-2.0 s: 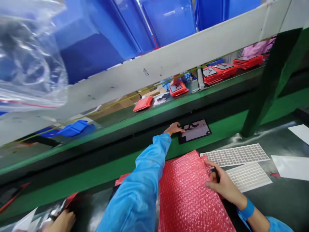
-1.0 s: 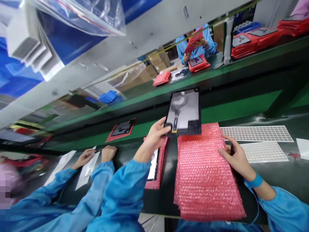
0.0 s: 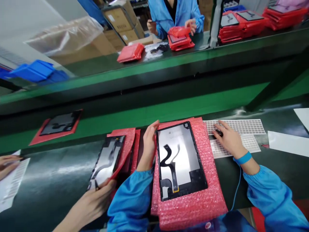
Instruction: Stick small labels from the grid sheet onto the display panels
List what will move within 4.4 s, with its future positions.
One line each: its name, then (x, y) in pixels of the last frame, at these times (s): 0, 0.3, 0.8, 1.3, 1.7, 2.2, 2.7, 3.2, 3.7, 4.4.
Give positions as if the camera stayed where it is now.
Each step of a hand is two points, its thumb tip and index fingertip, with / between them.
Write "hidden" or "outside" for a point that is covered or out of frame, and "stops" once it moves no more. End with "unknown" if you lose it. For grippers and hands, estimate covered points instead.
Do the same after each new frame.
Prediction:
display panel with flex cable: (181, 160) (179, 161) (179, 160) (179, 161) (179, 161) (179, 160) (180, 158) (179, 154) stops
black tweezers: (219, 133) (228, 134) (237, 124) (225, 123) (221, 125) (221, 124) (224, 121) (208, 126) (204, 129) (204, 129)
left hand: (153, 126)/(159, 123) (155, 129)/(164, 126) (156, 128)/(165, 127) unknown
right hand: (214, 130)/(213, 126) (221, 133)/(220, 127) (230, 119)/(223, 119) (218, 122)/(218, 126) (214, 124)/(218, 129) (213, 124)/(217, 129) (219, 118)/(221, 124) (202, 122)/(205, 129) (198, 126)/(201, 132) (197, 125)/(201, 132)

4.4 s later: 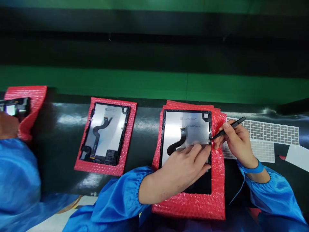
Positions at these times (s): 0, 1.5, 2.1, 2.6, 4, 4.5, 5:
display panel with flex cable: (186, 148) (186, 148) (186, 148) (186, 148) (186, 149) (182, 161) (186, 151)
black tweezers: (229, 128) (230, 128) (231, 129) (245, 128) (242, 147) (249, 144) (194, 131)
red bubble wrap sleeve: (191, 162) (191, 162) (191, 162) (191, 162) (191, 162) (191, 162) (201, 159)
left hand: (209, 163)/(210, 147) (210, 163)/(210, 147) (209, 163)/(210, 145) (208, 162)/(210, 142) (208, 161)/(210, 139) (176, 160)/(184, 153) (162, 130)/(163, 116)
right hand: (223, 123)/(221, 130) (224, 123)/(221, 130) (225, 124)/(222, 130) (241, 123)/(234, 128) (234, 145)/(231, 148) (247, 141)/(243, 144) (179, 124)/(187, 129)

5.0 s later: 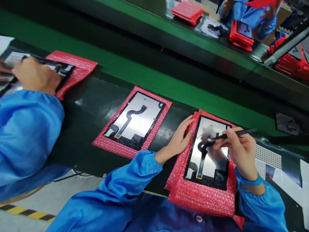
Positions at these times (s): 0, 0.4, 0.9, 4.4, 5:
display panel with flex cable: (210, 151) (208, 151) (208, 152) (209, 83) (218, 82)
black tweezers: (234, 134) (216, 126) (215, 125) (243, 143) (243, 142)
red bubble wrap sleeve: (210, 164) (209, 165) (209, 165) (216, 92) (288, 106)
red bubble wrap sleeve: hidden hidden hidden (188, 101) (155, 43)
left hand: (192, 131)/(195, 120) (192, 132)/(197, 127) (192, 132)/(197, 127) (185, 69)/(181, 69) (146, 3)/(137, 1)
right hand: (227, 127)/(223, 133) (210, 121)/(207, 128) (207, 121)/(205, 128) (240, 143)/(231, 139) (241, 143)/(232, 138)

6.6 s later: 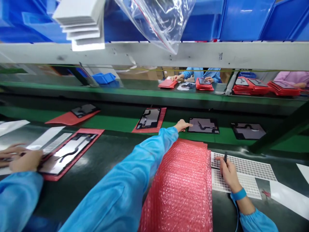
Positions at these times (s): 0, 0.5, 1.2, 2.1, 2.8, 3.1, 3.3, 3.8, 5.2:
display panel with flex cable: (203, 125) (200, 121) (181, 179) (183, 182) (184, 178) (185, 178) (184, 178) (185, 180) (185, 181)
black tweezers: (225, 160) (225, 160) (227, 157) (224, 158) (223, 158) (223, 158) (223, 157) (226, 157) (214, 160)
left hand: (191, 124)/(188, 125) (192, 117)/(190, 118) (186, 148)/(185, 147) (210, 187)/(209, 173) (202, 209)/(204, 198) (199, 200)/(201, 188) (199, 200)/(201, 188) (200, 199)/(201, 190) (200, 197)/(203, 178)
right hand: (221, 157)/(215, 159) (221, 157)/(215, 159) (225, 153)/(222, 157) (219, 154)/(218, 159) (220, 153)/(219, 159) (220, 153)/(219, 158) (220, 152)/(219, 158) (222, 152)/(222, 157) (211, 156)/(210, 163)

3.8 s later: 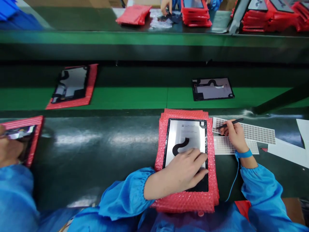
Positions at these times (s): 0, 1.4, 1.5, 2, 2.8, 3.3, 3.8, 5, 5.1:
display panel with flex cable: (186, 152) (186, 152) (187, 152) (186, 152) (186, 152) (185, 151) (186, 151) (177, 154) (176, 154)
black tweezers: (230, 124) (221, 132) (222, 132) (221, 133) (232, 129) (232, 147) (231, 146) (177, 129) (179, 129)
red bubble wrap sleeve: (187, 162) (187, 162) (187, 162) (187, 162) (187, 162) (187, 162) (187, 162) (177, 162) (176, 162)
left hand: (206, 171)/(205, 160) (205, 168)/(207, 150) (206, 167)/(207, 149) (205, 167)/(206, 149) (206, 165)/(206, 144) (205, 164)/(204, 143) (206, 164)/(205, 145) (164, 145)/(164, 133) (165, 145)/(166, 134)
right hand: (227, 120)/(224, 124) (218, 129)/(214, 135) (218, 129)/(214, 135) (217, 130)/(213, 136) (227, 126)/(225, 130) (226, 145)/(225, 147) (225, 145)/(223, 147) (169, 125)/(174, 130) (172, 124)/(177, 130)

